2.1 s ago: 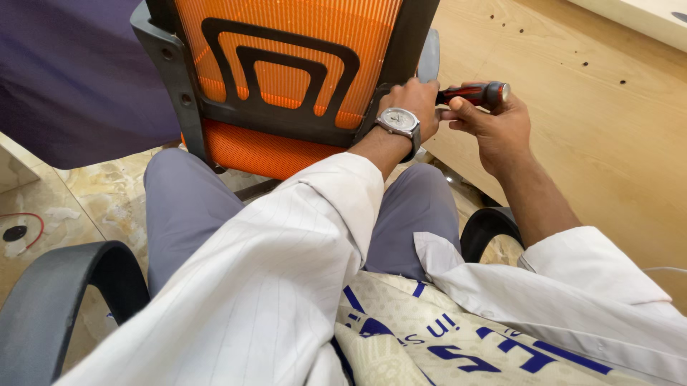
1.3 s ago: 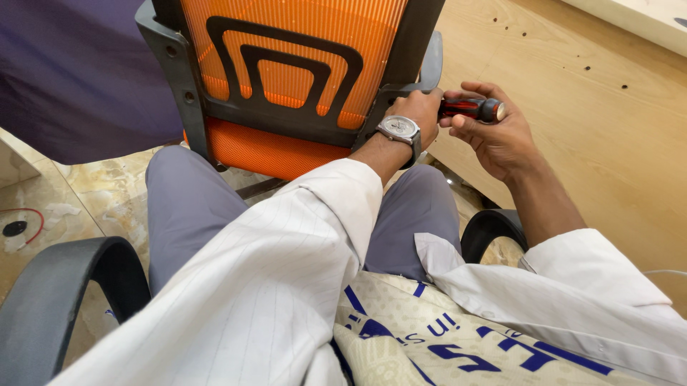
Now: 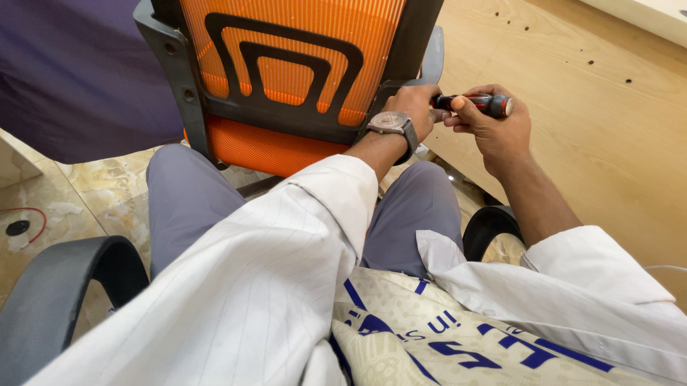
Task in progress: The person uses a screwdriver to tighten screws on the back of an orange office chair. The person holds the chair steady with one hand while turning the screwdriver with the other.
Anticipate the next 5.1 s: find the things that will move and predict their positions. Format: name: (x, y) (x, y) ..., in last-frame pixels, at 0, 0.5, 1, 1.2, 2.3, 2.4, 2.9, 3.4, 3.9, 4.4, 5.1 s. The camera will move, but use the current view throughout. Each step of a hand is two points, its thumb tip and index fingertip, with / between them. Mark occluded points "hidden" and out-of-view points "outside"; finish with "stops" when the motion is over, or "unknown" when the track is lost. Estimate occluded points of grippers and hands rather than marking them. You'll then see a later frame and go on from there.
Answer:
red and black screwdriver: (472, 104) (470, 105) (467, 106) (466, 99) (467, 98) (467, 98) (463, 87) (473, 83) (481, 90) (481, 95) (477, 95)
left hand: (444, 115)/(436, 101) (439, 113)/(436, 102) (439, 116)/(435, 105) (441, 109)/(439, 92) (435, 112)/(436, 96) (444, 114)/(435, 95) (431, 106)/(439, 89) (442, 102)/(447, 87) (443, 106)/(451, 91) (456, 108)/(447, 96) (450, 107)/(455, 88)
right hand: (456, 99)/(465, 93) (451, 109)/(457, 96) (445, 114)/(463, 100) (465, 113)/(471, 86) (455, 107)/(465, 89) (453, 104)/(467, 88) (458, 100)/(466, 69) (450, 88)/(467, 74) (460, 93)/(469, 85) (454, 94)/(466, 90) (465, 104)/(471, 86)

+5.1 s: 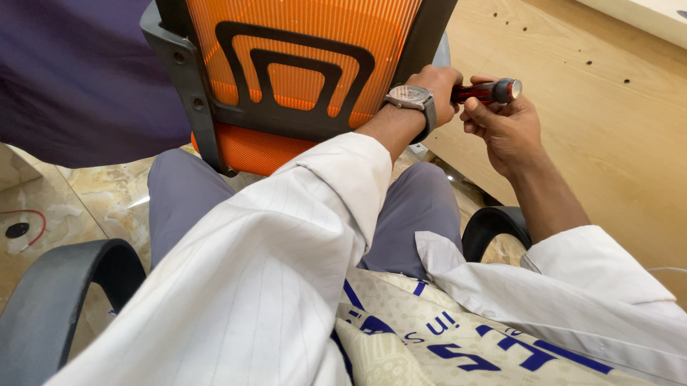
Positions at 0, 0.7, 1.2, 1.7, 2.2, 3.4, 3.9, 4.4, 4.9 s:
left hand: (454, 105)/(459, 86) (453, 109)/(448, 92) (453, 106)/(449, 100) (454, 110)/(452, 100) (453, 108)/(455, 93) (457, 102)/(450, 95) (455, 94)/(455, 89) stops

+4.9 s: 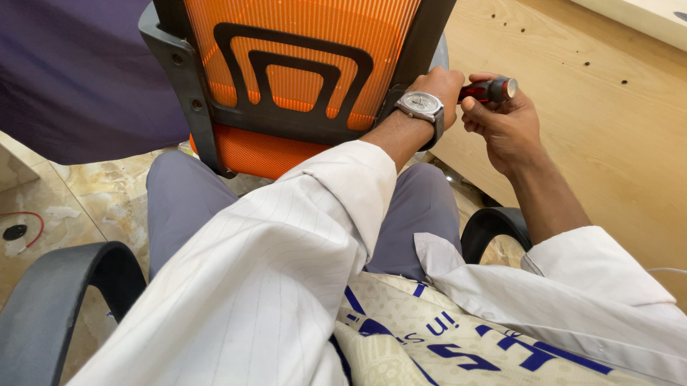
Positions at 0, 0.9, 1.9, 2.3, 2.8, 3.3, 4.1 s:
red and black screwdriver: (482, 91) (476, 91) (469, 97) (470, 94) (476, 94) (479, 89) (475, 96)
left hand: (454, 100)/(453, 89) (455, 109)/(451, 93) (441, 109)/(445, 96) (450, 112)/(447, 93) (448, 104)/(447, 98) stops

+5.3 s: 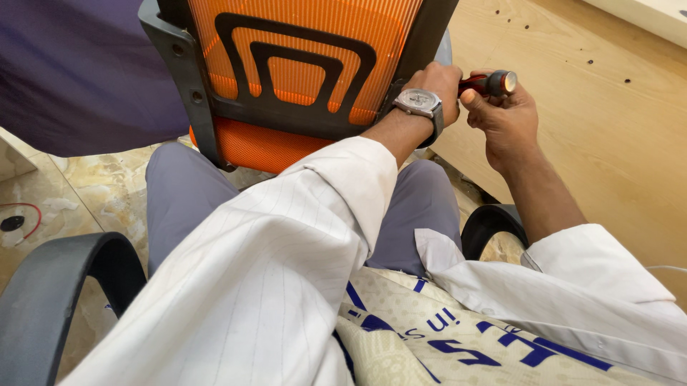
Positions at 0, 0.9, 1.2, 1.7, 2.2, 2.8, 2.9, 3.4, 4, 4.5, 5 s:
red and black screwdriver: (481, 84) (485, 83) (486, 84) (490, 82) (487, 81) (487, 84) (487, 85) (488, 89) (487, 90) (497, 88) (488, 83)
left hand: (448, 102)/(452, 85) (452, 104)/(457, 81) (449, 96)/(456, 80) (454, 93)/(459, 78) (451, 98)/(456, 81) (460, 102)/(459, 82) (459, 102)/(458, 86) (461, 102)/(459, 88) (467, 104)/(461, 84) (460, 107)/(466, 82) (448, 93)/(459, 82)
right hand: (465, 92)/(474, 75) (472, 87)/(479, 73) (477, 93)/(479, 73) (477, 91)/(482, 71) (478, 92)/(483, 72) (473, 87)/(483, 77) (474, 89)/(483, 77) (473, 87)/(487, 80) (480, 96)/(489, 76) (485, 83)/(483, 79) (469, 91)/(489, 74)

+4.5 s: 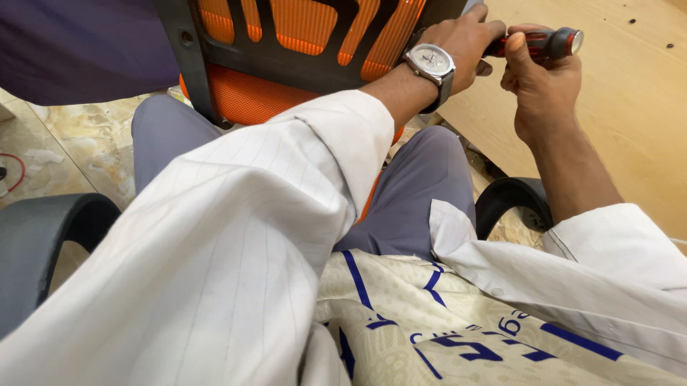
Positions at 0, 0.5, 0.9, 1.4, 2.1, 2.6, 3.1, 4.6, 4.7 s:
red and black screwdriver: (528, 45) (519, 39) (510, 41) (504, 42) (510, 40) (508, 39) (506, 46) (513, 49) (513, 48)
left hand: (482, 67)/(493, 37) (470, 50)/(484, 37) (471, 52)/(484, 38) (469, 61)/(469, 32) (440, 64)/(457, 34) (422, 84)/(455, 35) (452, 49)/(450, 41) (454, 46)/(455, 44) (451, 48)/(454, 47)
right hand: (516, 37)/(513, 33) (497, 47)/(521, 28) (496, 46)/(559, 7) (510, 30)/(542, 25) (527, 19)/(557, 16) (523, 23)/(546, 12) (501, 35)/(526, 15) (500, 41)/(542, 12) (506, 51)/(546, 9)

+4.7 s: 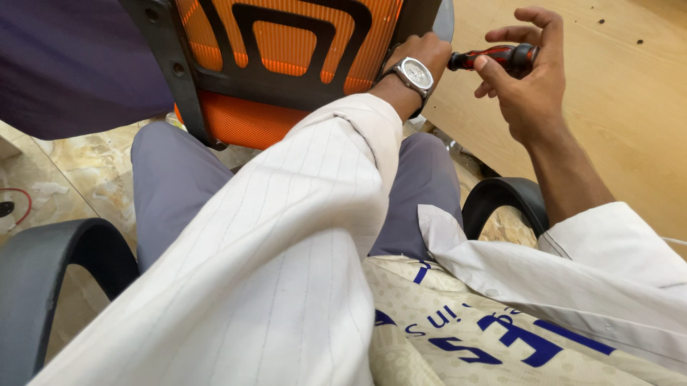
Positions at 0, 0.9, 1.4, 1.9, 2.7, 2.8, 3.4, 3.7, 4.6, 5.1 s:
red and black screwdriver: (488, 60) (492, 49) (506, 44) (472, 67) (478, 69) (478, 66) (473, 61) (472, 58) (453, 67) (457, 63)
left hand: (432, 61)/(436, 60) (423, 69)/(426, 68) (420, 73)/(426, 69) (394, 82)/(404, 77) (411, 92)/(411, 92) (410, 91)/(410, 92) (410, 91)/(412, 94) (414, 90)/(415, 95) (396, 84)/(400, 84) (408, 80)/(410, 83)
right hand: (482, 63)/(516, 21) (505, 48)/(525, 22) (508, 40)/(515, 33) (462, 74)/(471, 60) (463, 73)/(468, 61) (461, 72)/(465, 59) (457, 61)/(460, 54) (459, 59)/(463, 50) (438, 70)/(438, 58) (466, 62)/(477, 38)

